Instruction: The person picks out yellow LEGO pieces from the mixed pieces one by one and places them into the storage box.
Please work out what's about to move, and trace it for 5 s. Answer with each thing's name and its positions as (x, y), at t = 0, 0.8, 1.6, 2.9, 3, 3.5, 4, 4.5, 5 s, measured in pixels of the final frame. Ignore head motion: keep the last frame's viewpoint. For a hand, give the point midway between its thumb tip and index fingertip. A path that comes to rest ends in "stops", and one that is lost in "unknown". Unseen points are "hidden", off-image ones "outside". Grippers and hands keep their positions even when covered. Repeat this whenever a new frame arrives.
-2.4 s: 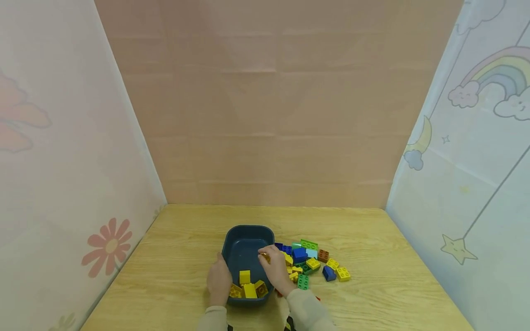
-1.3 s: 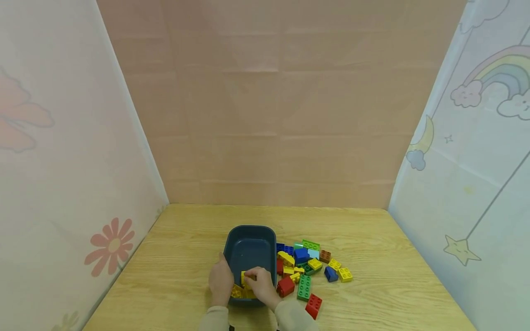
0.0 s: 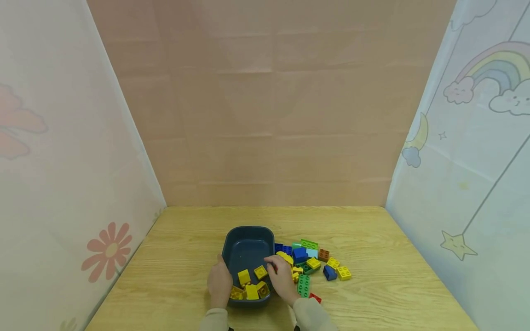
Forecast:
yellow square brick: (344, 272) (344, 272) (345, 270) (318, 255) (314, 253) (292, 250) (270, 261) (264, 276) (262, 281)
right hand: (268, 265) (320, 261) (350, 273) (321, 255) (316, 254) (292, 253) (270, 267) (264, 283) (264, 286)

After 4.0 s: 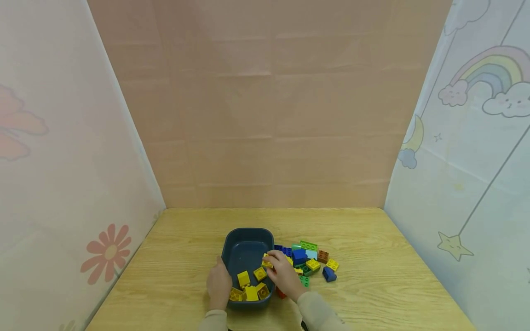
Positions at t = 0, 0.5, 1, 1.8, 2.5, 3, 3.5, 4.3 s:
yellow square brick: (267, 262) (261, 277) (260, 282) (257, 277) stops
right hand: (267, 268) (262, 284) (262, 287) (261, 282) (299, 265) (311, 264) (313, 268) (314, 261)

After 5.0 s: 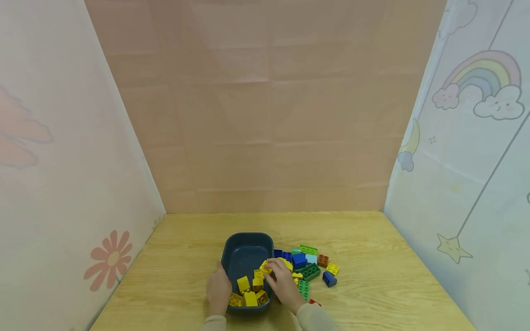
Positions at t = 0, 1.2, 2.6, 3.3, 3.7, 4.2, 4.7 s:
yellow square brick: (266, 268) (253, 290) stops
flat yellow brick: (332, 268) (332, 268) (332, 268) (331, 268) (331, 268) (331, 270) (326, 258)
right hand: (267, 276) (252, 296) (319, 265) (337, 272) (336, 278) (338, 281) (330, 266)

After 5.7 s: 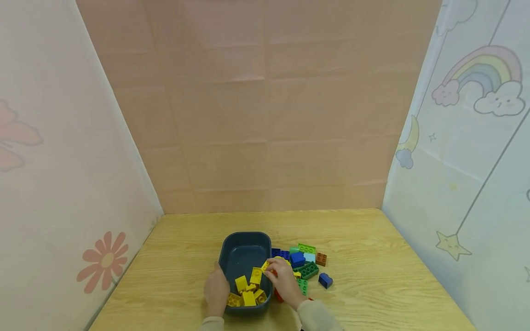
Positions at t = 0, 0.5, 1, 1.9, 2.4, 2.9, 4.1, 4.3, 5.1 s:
flat yellow brick: (266, 266) (258, 286) (257, 288) (261, 286) (261, 286) (261, 286) (261, 286) (261, 286) hidden
long curved yellow brick: (284, 261) (284, 261) (284, 261) (284, 261) (280, 261) (281, 262) (272, 254) (264, 256) (256, 287)
right hand: (268, 277) (258, 295) (257, 296) (287, 266) (287, 270) (288, 274) (279, 263) (271, 265) (268, 272)

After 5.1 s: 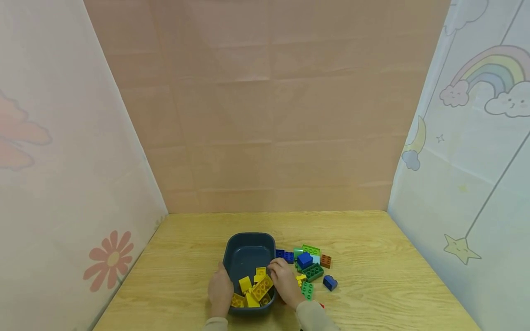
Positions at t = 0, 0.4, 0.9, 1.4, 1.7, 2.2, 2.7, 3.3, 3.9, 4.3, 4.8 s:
small yellow brick: hidden hidden (295, 273) (297, 274) (298, 274) (297, 270) (285, 260) (266, 275) (261, 283) stops
right hand: (272, 273) (288, 274) (294, 283) (301, 286) (302, 284) (300, 274) (288, 264) (266, 281) (259, 291) (265, 283) (289, 281)

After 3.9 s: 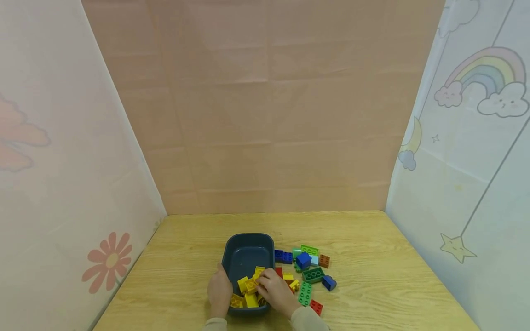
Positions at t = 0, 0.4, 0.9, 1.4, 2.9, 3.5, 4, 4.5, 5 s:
small yellow brick: (295, 285) (295, 285) (292, 284) (290, 283) (266, 275) stops
right hand: (258, 290) (263, 283) (287, 280) (294, 287) (266, 280) (263, 288) (265, 282) (282, 270) (285, 278)

